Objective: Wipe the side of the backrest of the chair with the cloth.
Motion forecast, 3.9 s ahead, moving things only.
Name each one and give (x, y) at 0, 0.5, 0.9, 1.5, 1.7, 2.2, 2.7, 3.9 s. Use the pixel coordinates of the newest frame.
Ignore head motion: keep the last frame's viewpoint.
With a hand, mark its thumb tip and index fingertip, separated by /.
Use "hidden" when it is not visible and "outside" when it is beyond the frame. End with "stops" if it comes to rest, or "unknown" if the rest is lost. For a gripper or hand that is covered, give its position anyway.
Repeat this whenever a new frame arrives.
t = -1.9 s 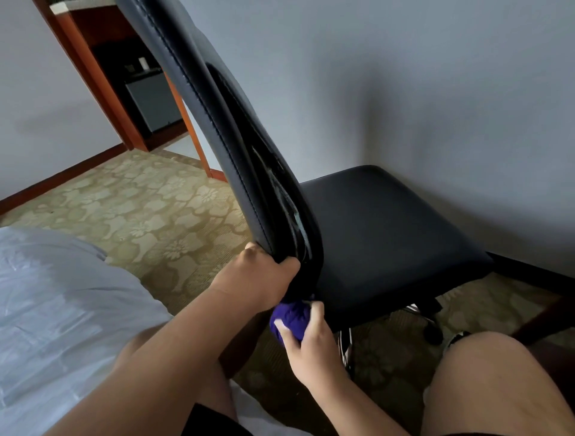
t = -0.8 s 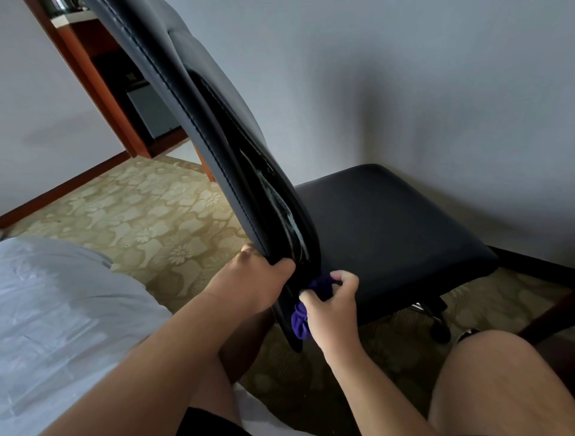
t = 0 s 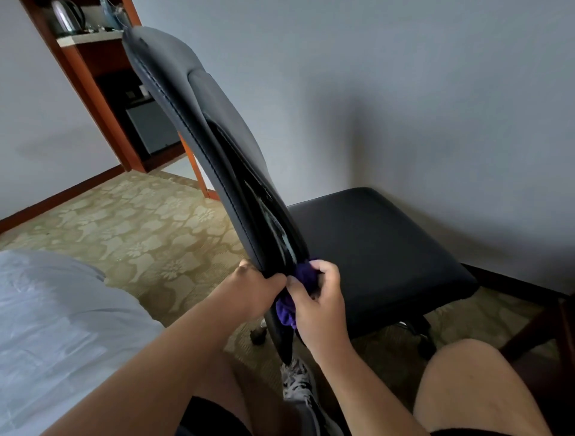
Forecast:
purple cloth: (295, 289) (280, 298) (264, 260) (255, 270) (265, 290) (254, 275) (265, 308) (284, 314)
black office chair: (310, 241) (298, 243) (285, 220) (288, 219) (288, 232) (303, 223) (288, 236) (289, 238)
left hand: (274, 286)/(272, 279) (255, 278)/(257, 280) (254, 204)/(235, 220) (243, 206)/(225, 217) stops
right hand: (290, 279)/(304, 266) (280, 290)/(288, 277) (260, 251)/(270, 230) (254, 250)/(260, 239) (268, 268)/(271, 264) (253, 234)/(254, 224) (264, 264)/(268, 259) (290, 296)/(296, 289)

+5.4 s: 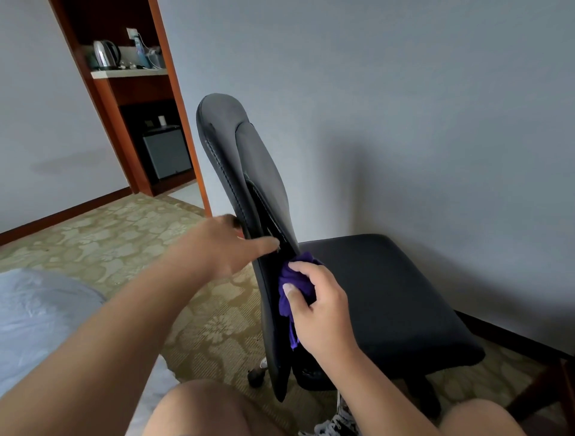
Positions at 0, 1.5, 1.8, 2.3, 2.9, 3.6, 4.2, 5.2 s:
purple cloth: (293, 288) (275, 295) (267, 266) (280, 284) (277, 265) (275, 282) (270, 301) (239, 264)
black office chair: (328, 265) (328, 266) (337, 270) (336, 268) (340, 274) (344, 274) (340, 276) (338, 268)
left hand: (284, 235)/(248, 232) (236, 164)/(205, 112) (240, 163)/(208, 112) (236, 163)/(205, 110) (236, 164)/(204, 111) (236, 164)/(205, 112) (235, 163)/(206, 111) (234, 159)/(203, 109)
right hand: (290, 285)/(290, 265) (279, 261)/(278, 250) (264, 194)/(261, 181) (279, 253)/(281, 241) (273, 232)/(267, 220) (276, 208)/(276, 206) (268, 218)/(266, 212) (254, 170)/(248, 167)

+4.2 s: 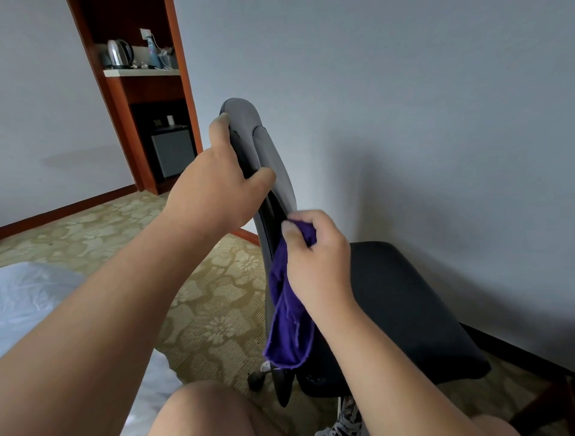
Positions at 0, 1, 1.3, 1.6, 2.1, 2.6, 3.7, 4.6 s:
purple cloth: (287, 306) (259, 268) (286, 321) (294, 311) (290, 292) (301, 302) (289, 343) (296, 362)
black office chair: (358, 284) (355, 276) (341, 279) (345, 279) (342, 282) (358, 291) (323, 295) (320, 291)
left hand: (258, 169)/(231, 116) (258, 164)/(229, 115) (256, 168)/(234, 118) (257, 169)/(230, 117) (254, 169)/(228, 120) (264, 182)/(219, 121) (262, 262)/(258, 239) (283, 238)/(261, 236)
right hand: (287, 224)/(285, 217) (278, 176)/(272, 173) (306, 284)/(305, 282) (306, 276)/(303, 274) (303, 261)/(304, 260) (311, 246)/(315, 247) (307, 310)/(303, 317) (305, 335)/(315, 325)

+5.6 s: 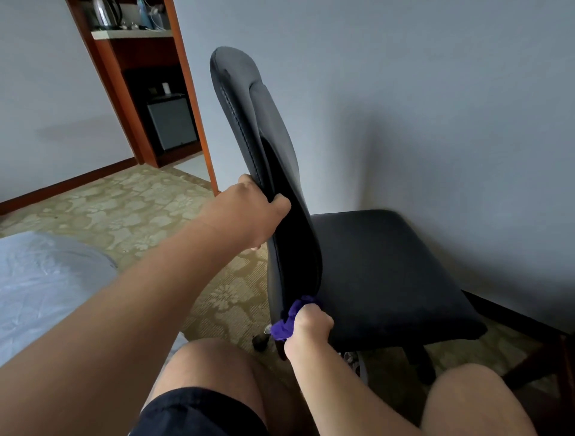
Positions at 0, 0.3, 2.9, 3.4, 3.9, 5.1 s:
purple cloth: (287, 322) (287, 286) (286, 169) (279, 175) (290, 182) (296, 164)
black office chair: (323, 252) (325, 239) (273, 206) (272, 217) (271, 210) (274, 204)
left hand: (267, 218)/(261, 198) (258, 220)/(269, 197) (203, 75)/(196, 60) (210, 65)/(203, 58) (205, 81)/(200, 65) (212, 69)/(207, 67)
right hand: (305, 311)/(308, 303) (304, 256)/(321, 250) (252, 103)/(246, 111) (239, 108)/(235, 118) (241, 111)/(237, 119) (246, 102)/(237, 110)

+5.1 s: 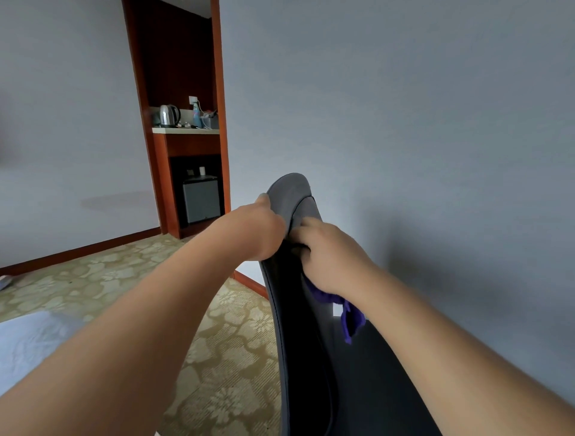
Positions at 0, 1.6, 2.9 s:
purple cloth: (345, 310) (327, 256) (342, 326)
black office chair: (319, 351) (305, 314) (327, 353)
left hand: (272, 214)/(265, 206) (268, 210)/(269, 200) (280, 222)/(277, 217)
right hand: (299, 243)/(289, 248) (303, 216)/(307, 212) (302, 244)/(289, 246)

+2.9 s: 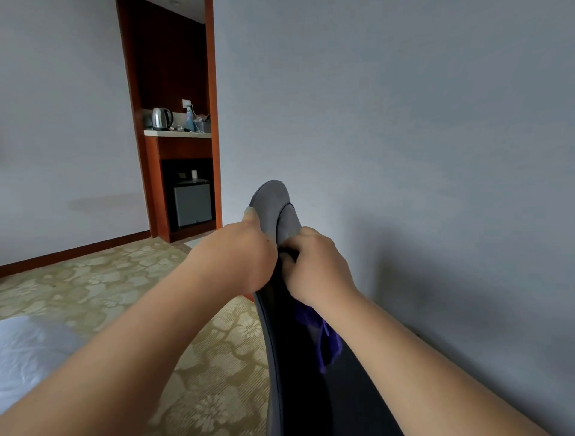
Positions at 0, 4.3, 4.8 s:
purple cloth: (322, 333) (307, 251) (316, 278)
black office chair: (305, 360) (275, 275) (276, 274)
left hand: (262, 227)/(259, 223) (259, 192)/(255, 200) (262, 194)/(258, 197)
right hand: (284, 250)/(272, 252) (286, 206)/(278, 204) (283, 216)/(277, 215)

